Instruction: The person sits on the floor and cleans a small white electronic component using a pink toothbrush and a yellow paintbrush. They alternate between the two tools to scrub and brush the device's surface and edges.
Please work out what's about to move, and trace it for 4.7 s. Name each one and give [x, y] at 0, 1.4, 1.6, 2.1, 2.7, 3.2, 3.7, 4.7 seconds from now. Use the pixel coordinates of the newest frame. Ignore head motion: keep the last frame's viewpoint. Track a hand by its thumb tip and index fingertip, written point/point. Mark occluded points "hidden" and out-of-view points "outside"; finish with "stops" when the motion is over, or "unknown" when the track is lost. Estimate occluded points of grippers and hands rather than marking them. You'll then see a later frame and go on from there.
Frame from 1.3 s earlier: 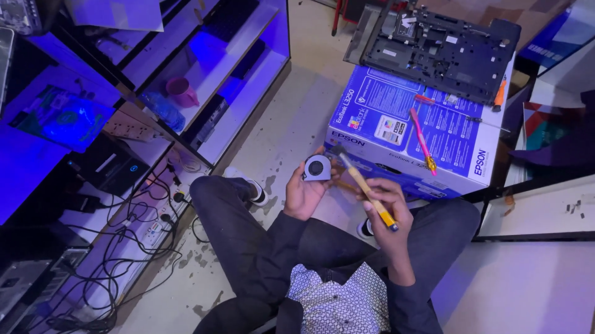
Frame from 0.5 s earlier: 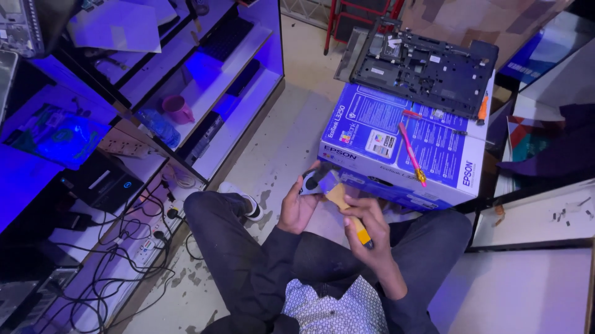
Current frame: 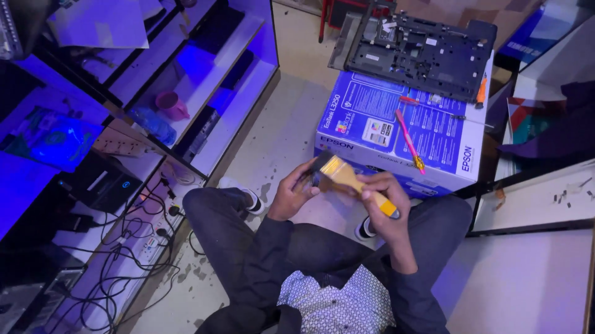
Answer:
small silver laptop cooling fan: [308, 175] [279, 124] [288, 115] [326, 130] [329, 136] [319, 131] [328, 131] [348, 188]
yellow wooden paintbrush: [354, 183] [392, 196] [400, 197] [406, 202] [413, 197] [409, 186] [413, 196] [468, 183]
left hand: [320, 191]/[313, 160] [254, 125]/[283, 115] [261, 114]/[292, 110] [298, 134]/[327, 121] [301, 136]/[334, 123] [292, 130]/[328, 124] [302, 132]/[333, 120] [313, 183]/[343, 170]
right hand: [362, 191]/[365, 190] [395, 193]/[403, 199] [402, 194]/[409, 201] [409, 200]/[416, 208] [421, 202]/[422, 201] [406, 192]/[413, 186] [413, 214]/[433, 208] [486, 195]/[496, 198]

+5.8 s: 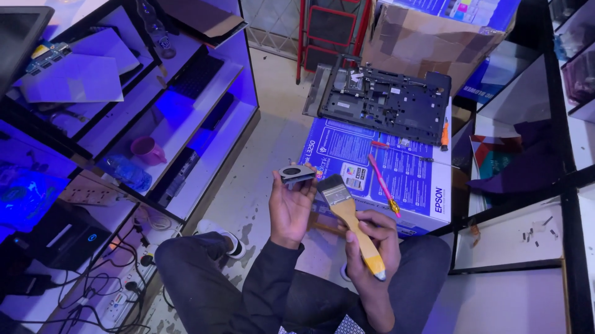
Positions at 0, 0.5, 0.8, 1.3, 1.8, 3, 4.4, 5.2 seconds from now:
small silver laptop cooling fan: [297, 173] [295, 174] [294, 175] [291, 174] [303, 181] [320, 188] [330, 194] [328, 192]
yellow wooden paintbrush: [352, 223] [328, 213] [328, 213] [380, 202] [341, 205] [356, 219] [366, 217] [380, 218]
left hand: [275, 174]/[292, 166] [281, 176]/[299, 167] [281, 179]/[292, 164] [270, 176]/[282, 157] [283, 177]/[300, 158] [310, 176]/[332, 168] [325, 185]/[348, 172] [319, 181]/[341, 169]
right hand: [351, 233]/[363, 229] [327, 217]/[338, 217] [327, 215]/[336, 220] [382, 210]/[394, 212] [337, 214]/[345, 208] [359, 222]/[364, 222] [369, 214]/[373, 217] [395, 211]/[399, 215]

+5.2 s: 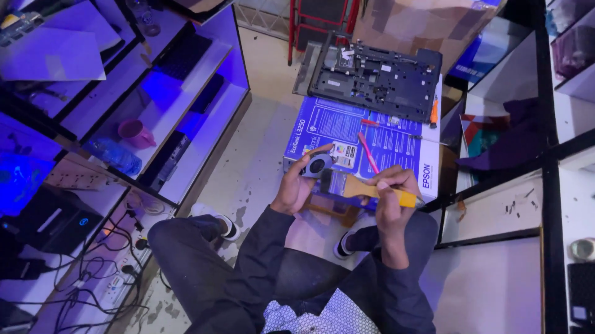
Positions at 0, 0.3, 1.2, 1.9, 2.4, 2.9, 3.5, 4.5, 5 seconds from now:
small silver laptop cooling fan: [317, 166] [318, 163] [319, 164] [322, 169] [318, 161] [317, 169] [274, 175] [234, 192] [253, 194]
yellow wooden paintbrush: [367, 189] [355, 180] [349, 186] [362, 192] [351, 202] [353, 208] [399, 219] [309, 214] [328, 216]
left hand: [307, 155]/[329, 143] [309, 156]/[329, 140] [312, 161]/[331, 144] [311, 163]/[331, 146] [307, 165]/[324, 142] [308, 162]/[325, 148] [252, 181]/[273, 157] [212, 199]/[227, 177] [235, 201]/[247, 178]
right hand: [382, 182]/[386, 186] [369, 172]/[371, 176] [357, 176]/[361, 178] [369, 185]/[369, 185] [347, 192]/[348, 189] [341, 213]/[342, 199] [431, 231]/[416, 208] [317, 231]/[314, 242] [335, 215]/[331, 232]

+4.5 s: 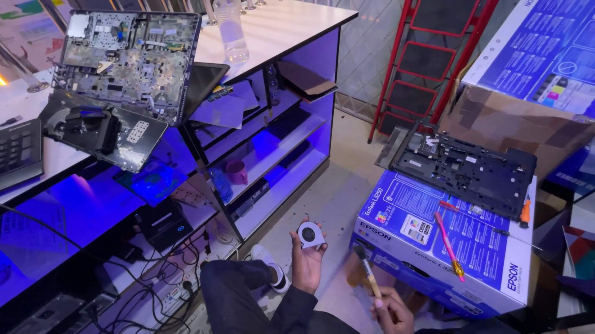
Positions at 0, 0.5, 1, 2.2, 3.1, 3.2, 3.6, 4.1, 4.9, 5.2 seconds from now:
small silver laptop cooling fan: [310, 235] [324, 242] [319, 264] [320, 269] [320, 268] [324, 262] [324, 275] [302, 240] [302, 238] [314, 226]
yellow wooden paintbrush: [371, 278] [389, 288] [349, 288] [379, 290] [393, 304] [385, 305] [364, 288] [368, 284] [423, 296] [391, 274]
left hand: [292, 234]/[306, 220] [309, 242]/[321, 227] [305, 255]/[318, 252] [308, 259]/[328, 257] [313, 261]/[318, 254] [316, 256]/[323, 249] [304, 264]/[331, 266] [278, 245]/[306, 222] [286, 263]/[301, 214] [295, 225]/[313, 210]
right hand: [376, 298]/[371, 309] [397, 290]/[389, 307] [359, 293]/[358, 309] [372, 291]/[364, 298] [378, 302]/[373, 289] [375, 293]/[368, 289] [360, 296]/[359, 298] [363, 301]/[378, 286] [434, 322]/[429, 293] [390, 285]/[398, 257]

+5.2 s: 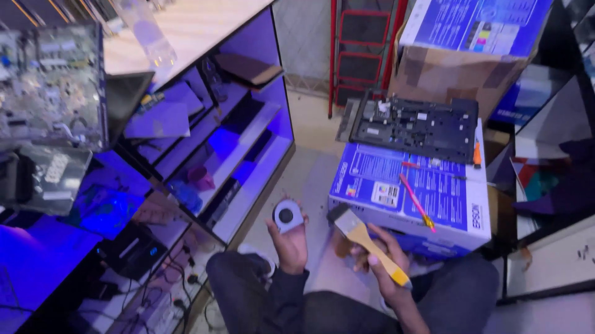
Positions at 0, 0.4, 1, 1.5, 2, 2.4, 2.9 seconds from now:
small silver laptop cooling fan: [287, 215] [311, 208] [327, 205] [334, 202] [340, 208] [344, 209] [346, 207]
yellow wooden paintbrush: [369, 245] [344, 236] [381, 240] [368, 240] [374, 244] stops
left hand: [268, 220]/[284, 199] [295, 203]/[317, 191] [309, 195]/[334, 186] [317, 198]/[341, 186] [327, 197]/[350, 186] [329, 203]/[351, 190] [333, 201]/[356, 193]
right hand: [370, 256]/[373, 226] [349, 244]/[342, 222] [381, 243]/[372, 228] [369, 246]/[362, 222] [373, 261]/[367, 242] [370, 255]/[373, 234] [374, 259]/[369, 234]

